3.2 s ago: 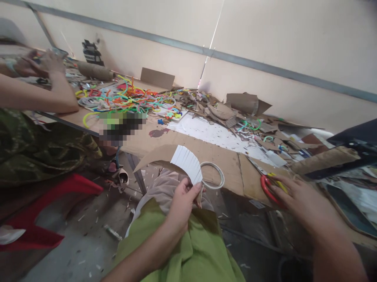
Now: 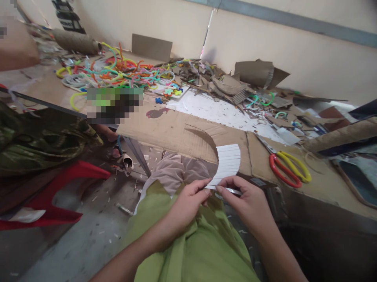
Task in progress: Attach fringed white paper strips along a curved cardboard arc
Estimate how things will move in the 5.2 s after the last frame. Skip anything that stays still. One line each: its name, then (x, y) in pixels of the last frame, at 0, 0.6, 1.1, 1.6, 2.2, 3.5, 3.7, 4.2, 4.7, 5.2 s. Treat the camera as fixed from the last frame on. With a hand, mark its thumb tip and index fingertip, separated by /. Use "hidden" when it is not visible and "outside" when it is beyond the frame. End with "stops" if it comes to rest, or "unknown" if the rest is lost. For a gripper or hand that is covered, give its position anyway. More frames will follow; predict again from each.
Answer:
curved cardboard arc with white strips: (228, 154) (229, 153) (231, 154) (230, 152) (229, 150) (213, 134) (192, 116) (177, 124) (190, 136) (194, 138)
thin roll of white tape: (231, 192) (231, 191) (235, 192) (238, 190) (237, 188) (250, 187) (261, 164) (238, 132) (235, 139) (235, 139)
left hand: (213, 193)/(221, 182) (211, 187)/(219, 181) (208, 185)/(216, 181) (207, 184)/(214, 180) (209, 184)/(215, 179) (209, 172)/(203, 176) (193, 159)/(187, 164) (188, 158)/(183, 162) (195, 164)/(193, 164) (201, 172)/(197, 169)
right hand: (218, 186)/(219, 190) (218, 186)/(218, 189) (222, 187)/(225, 188) (226, 184)/(226, 187) (225, 182)/(226, 186) (241, 184)/(234, 183) (252, 162)/(243, 163) (238, 136)/(230, 130) (281, 161)/(276, 153) (290, 176)/(289, 162)

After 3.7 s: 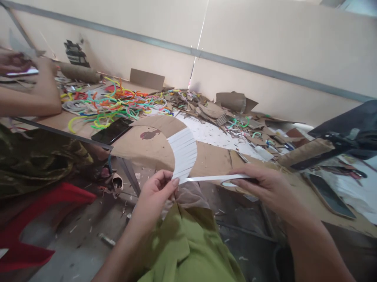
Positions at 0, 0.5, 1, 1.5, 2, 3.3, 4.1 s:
curved cardboard arc with white strips: (181, 141) (169, 146) (180, 156) (184, 158) (178, 157) (175, 166) (175, 167)
thin roll of white tape: (238, 181) (221, 152) (219, 158) stops
scissors with red and yellow handles: (244, 160) (244, 160) (257, 173) (260, 178) (244, 216) (208, 215) hidden
left hand: (182, 178)/(178, 183) (178, 177)/(174, 180) (185, 182)/(184, 183) (191, 190)/(188, 187) (195, 186)/(188, 185) (201, 193)/(198, 186) (202, 192)/(198, 188)
right hand: (232, 179)/(226, 180) (222, 156)/(215, 150) (261, 177)/(257, 169) (271, 191)/(268, 177) (254, 240)/(233, 209) (204, 229)/(203, 208) unknown

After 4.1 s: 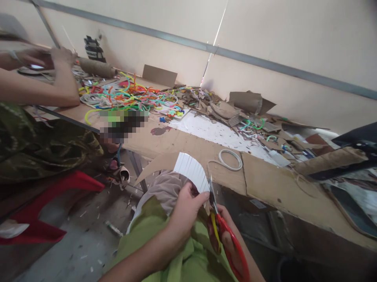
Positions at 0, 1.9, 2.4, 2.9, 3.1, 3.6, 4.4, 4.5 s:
curved cardboard arc with white strips: (184, 164) (178, 165) (178, 163) (177, 163) (177, 164) (184, 155) (200, 149) (200, 149)
scissors with red and yellow handles: hidden hidden (279, 216) (284, 191) (288, 197) stops
left hand: (210, 191)/(206, 187) (211, 188)/(205, 184) (209, 188)/(203, 185) (210, 191)/(205, 188) (209, 191)/(205, 186) (205, 186)/(203, 184) (200, 186)/(198, 190) (198, 188)/(198, 188)

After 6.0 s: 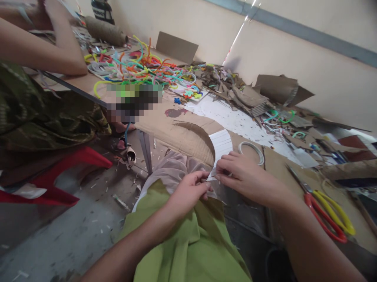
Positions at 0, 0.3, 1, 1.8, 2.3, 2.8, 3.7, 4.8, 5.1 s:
left hand: (214, 185)/(218, 179) (216, 184)/(219, 178) (217, 179)/(218, 181) (214, 179)/(217, 182) (215, 180)/(213, 183) (216, 174)/(211, 179) (217, 173)/(211, 179) (227, 180)/(218, 189) (228, 179)/(217, 182)
right hand: (217, 173)/(224, 181) (218, 173)/(223, 180) (218, 172)/(223, 180) (219, 170)/(223, 179) (217, 170)/(222, 177) (227, 170)/(220, 172) (227, 163)/(225, 166) (231, 177)/(225, 184) (229, 180)/(223, 184)

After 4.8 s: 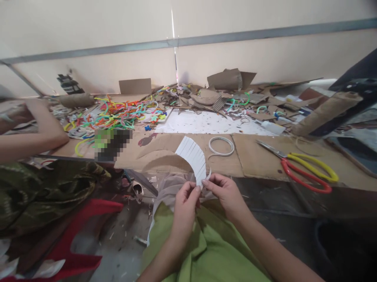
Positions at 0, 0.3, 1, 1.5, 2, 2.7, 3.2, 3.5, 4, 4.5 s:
curved cardboard arc with white strips: (186, 148) (186, 152) (184, 153) (181, 156) (183, 153) (182, 151) (179, 153) (177, 156) (174, 159) (175, 161)
scissors with red and yellow handles: (291, 162) (291, 162) (291, 162) (291, 162) (291, 162) (288, 159) (312, 173) (329, 183) (234, 218) (227, 216)
left hand: (201, 184)/(200, 195) (202, 183)/(198, 188) (203, 185)/(198, 191) (204, 185)/(199, 191) (204, 185)/(199, 190) (204, 182)/(198, 187) (204, 182)/(198, 187) (203, 182)/(197, 187) (205, 182)/(199, 186) (209, 183)/(202, 187)
right hand: (201, 180)/(204, 187) (203, 183)/(203, 188) (207, 182)/(207, 189) (206, 181)/(208, 189) (206, 181)/(205, 188) (290, 166)/(282, 159) unknown

